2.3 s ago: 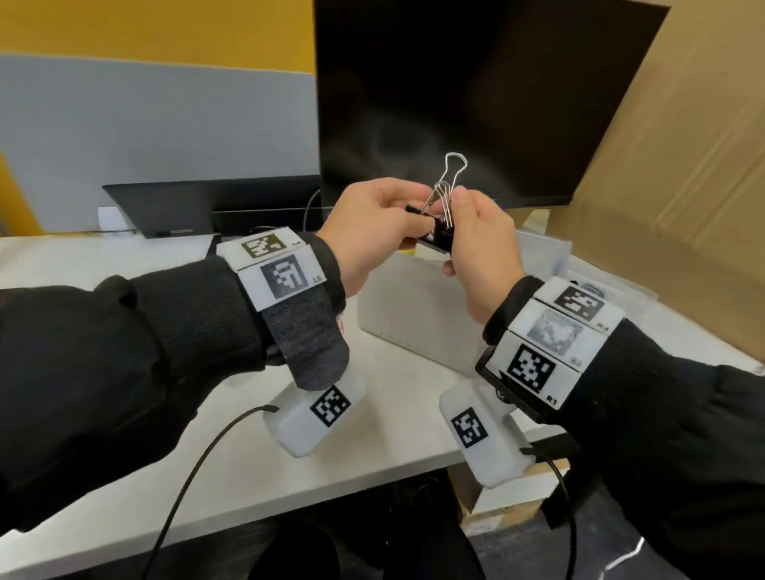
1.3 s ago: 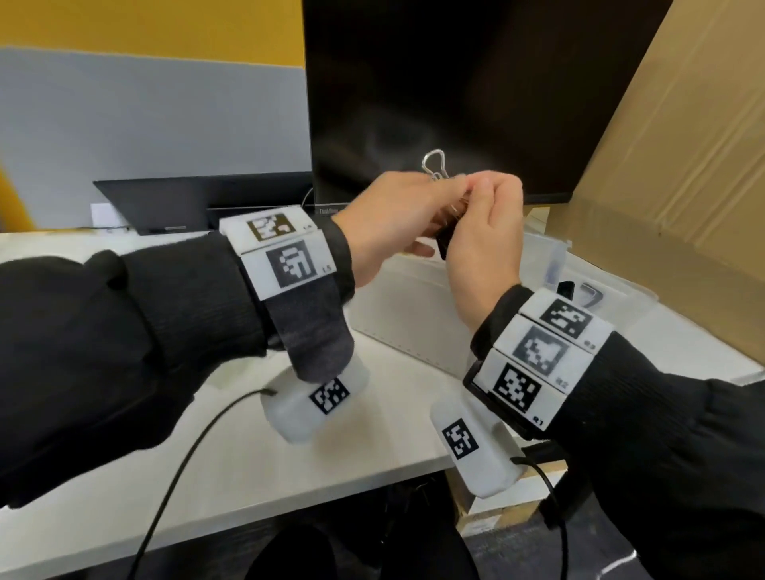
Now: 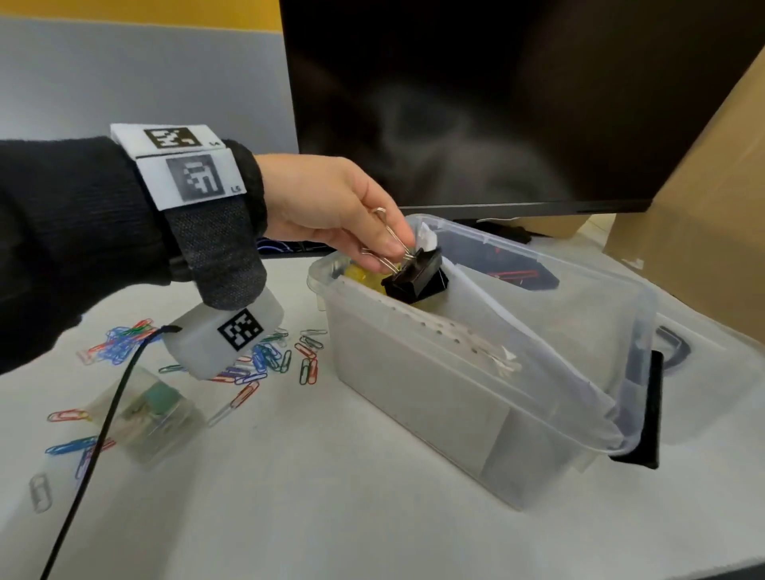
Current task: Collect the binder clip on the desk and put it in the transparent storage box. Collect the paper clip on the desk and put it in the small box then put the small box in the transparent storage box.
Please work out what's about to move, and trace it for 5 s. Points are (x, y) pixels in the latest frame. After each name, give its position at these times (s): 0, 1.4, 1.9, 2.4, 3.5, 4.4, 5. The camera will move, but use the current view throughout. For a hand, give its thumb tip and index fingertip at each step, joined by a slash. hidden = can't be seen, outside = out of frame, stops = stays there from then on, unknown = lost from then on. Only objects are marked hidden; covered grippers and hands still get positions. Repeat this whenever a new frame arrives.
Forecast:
small clear plastic box with hinged lid: (148, 417) (148, 417) (148, 417) (148, 417) (148, 417) (149, 424) (129, 334)
pile of colored paper clips: (261, 361) (261, 361) (261, 361) (261, 361) (199, 372) (33, 437) (33, 437)

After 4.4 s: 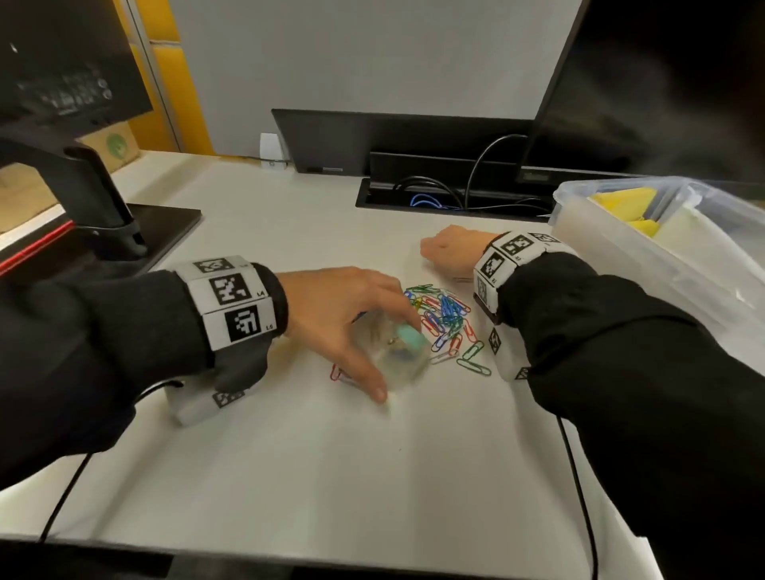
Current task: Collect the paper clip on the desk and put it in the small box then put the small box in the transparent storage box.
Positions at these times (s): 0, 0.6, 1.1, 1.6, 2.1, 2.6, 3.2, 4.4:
small clear plastic box with hinged lid: (392, 349) (376, 266) (367, 237) (391, 260) (449, 268) (471, 289) (482, 286) (475, 285)
pile of colored paper clips: (440, 316) (440, 316) (440, 316) (440, 316) (440, 316) (440, 316) (389, 320) (372, 340)
left hand: (394, 395)/(421, 334) (400, 300)/(369, 253) (383, 240)/(347, 238) (415, 288)/(381, 263) (421, 292)/(431, 281) (352, 422)/(376, 405) (362, 280)/(349, 284) (402, 343)/(426, 327)
right hand: (424, 246)/(430, 242) (477, 320)/(500, 343) (473, 280)/(474, 281) (405, 312)/(433, 222) (452, 274)/(452, 287) (477, 302)/(481, 275) (505, 294)/(500, 258) (481, 302)/(493, 261)

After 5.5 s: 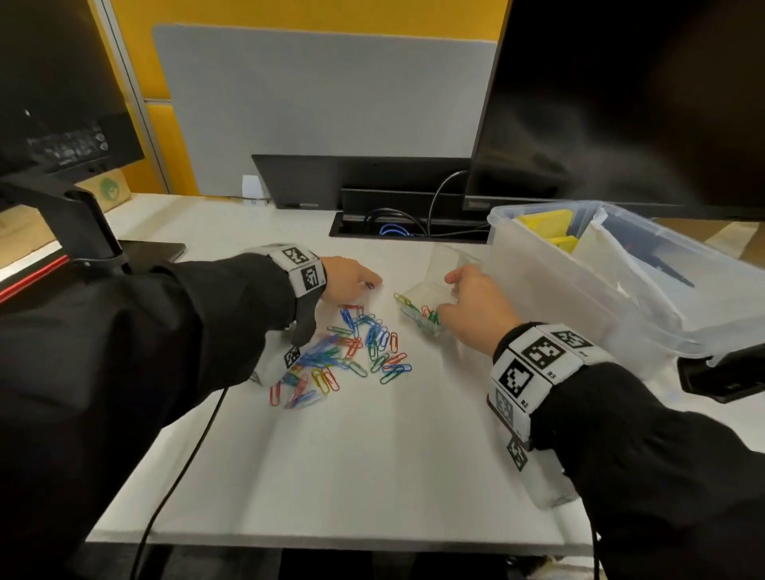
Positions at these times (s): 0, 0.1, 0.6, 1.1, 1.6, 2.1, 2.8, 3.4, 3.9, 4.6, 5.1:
small clear plastic box with hinged lid: (428, 299) (428, 298) (440, 292) (447, 289) (447, 271) (447, 272) (420, 310) (408, 317) (408, 325) (417, 311) (415, 319)
pile of colored paper clips: (345, 352) (352, 351) (361, 369) (321, 361) (320, 361) (329, 358) (317, 342) (312, 345) (336, 350) stops
left hand: (364, 288)/(381, 280) (362, 296)/(375, 291) (387, 397)/(412, 369) (310, 410)/(323, 401) (384, 351)/(393, 342) (374, 335)/(398, 339) (332, 354)/(341, 300) (325, 323)/(331, 316) (412, 304)/(420, 296) (367, 310)/(377, 293) (406, 308)/(411, 298)
right hand: (438, 307)/(448, 273) (440, 304)/(450, 270) (456, 299)/(467, 266) (463, 298)/(481, 261) (470, 282)/(477, 246) (470, 280)/(475, 246) (449, 308)/(433, 277) (434, 308)/(410, 285) (425, 310)/(405, 285) (440, 296)/(422, 276) (431, 303)/(412, 283)

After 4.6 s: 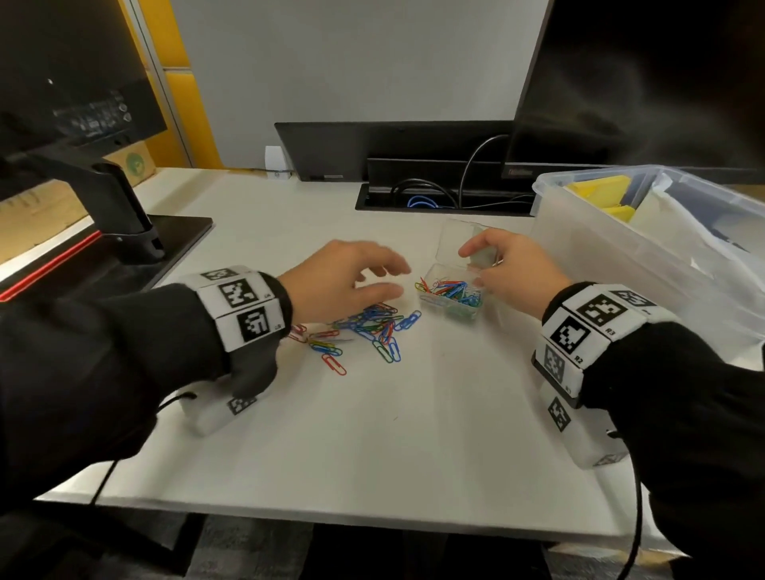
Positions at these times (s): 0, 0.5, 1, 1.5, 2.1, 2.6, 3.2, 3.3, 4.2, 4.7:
small clear plastic box with hinged lid: (452, 287) (450, 296) (441, 295) (452, 273) (448, 276) (421, 281) (411, 297) (412, 296) (410, 295) (429, 273)
pile of colored paper clips: (368, 329) (368, 329) (368, 329) (371, 329) (348, 331) (344, 332) (351, 339) (351, 339) (351, 339) (350, 347)
left hand: (402, 286)/(411, 268) (443, 285)/(447, 274) (428, 270)/(438, 273) (393, 293)/(394, 294) (368, 359)/(389, 314) (356, 336)/(370, 319) (410, 280)/(430, 257) (411, 280)/(430, 252) (401, 265)/(419, 261) (391, 319)/(391, 315)
right hand: (478, 272)/(458, 251) (468, 279)/(448, 258) (461, 284)/(438, 261) (480, 261)/(469, 238) (479, 266)/(463, 240) (455, 272)/(429, 247) (433, 283)/(412, 258) (436, 281)/(414, 257) (432, 280)/(409, 259) (459, 257)/(442, 237)

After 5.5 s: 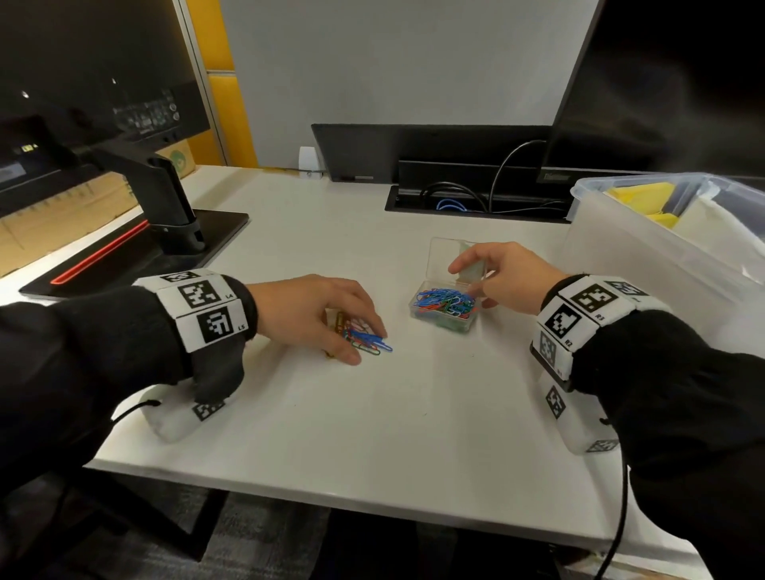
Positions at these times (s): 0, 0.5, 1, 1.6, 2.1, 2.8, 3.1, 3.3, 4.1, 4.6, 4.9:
left hand: (362, 360)/(391, 336) (386, 317)/(394, 308) (430, 286)/(443, 276) (441, 318)/(464, 313) (429, 307)/(456, 294) (360, 361)/(381, 319) (358, 330)/(371, 324) (369, 311)/(381, 304) (395, 286)/(433, 290) (370, 359)/(393, 344) (367, 358)/(373, 315)
right hand: (468, 292)/(446, 273) (458, 297)/(441, 275) (457, 298)/(434, 274) (447, 288)/(437, 275) (459, 298)/(441, 277) (465, 297)/(437, 278) (464, 300)/(433, 280) (462, 300)/(432, 280) (462, 287)/(432, 280) (474, 291)/(435, 281) (470, 294)/(437, 280)

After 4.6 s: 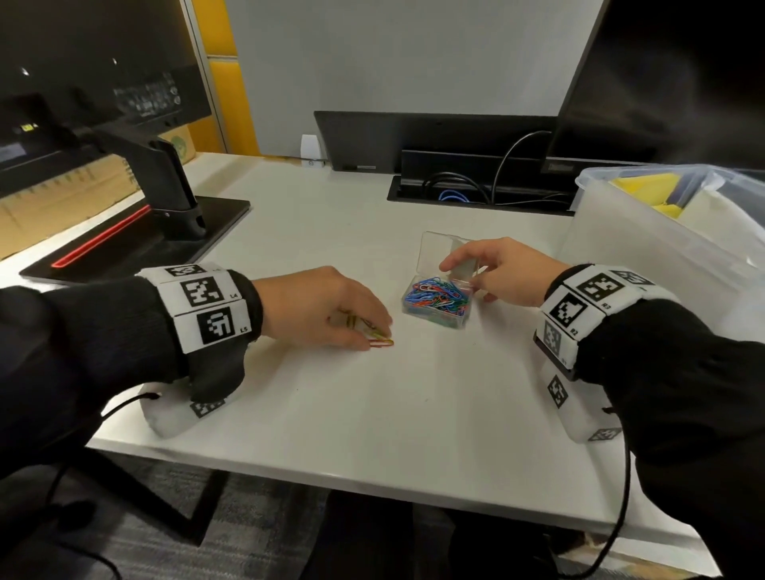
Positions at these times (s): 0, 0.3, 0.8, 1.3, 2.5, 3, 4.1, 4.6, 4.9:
pile of colored paper clips: (367, 330) (362, 324) (370, 333) (379, 341) (433, 295) (439, 289) stops
left hand: (372, 346)/(394, 331) (369, 344)/(375, 303) (373, 312)/(377, 313) (453, 266)/(459, 260) (443, 272)/(452, 270) (345, 345)/(348, 316) (440, 259)/(443, 260) (436, 229)/(448, 226) (449, 277)/(438, 277)
right hand: (476, 280)/(437, 269) (472, 283)/(440, 269) (472, 286)/(440, 269) (476, 283)/(443, 267) (472, 297)/(439, 269) (464, 293)/(435, 268) (424, 349)/(422, 349) (458, 245)/(455, 250) (449, 253)/(449, 268)

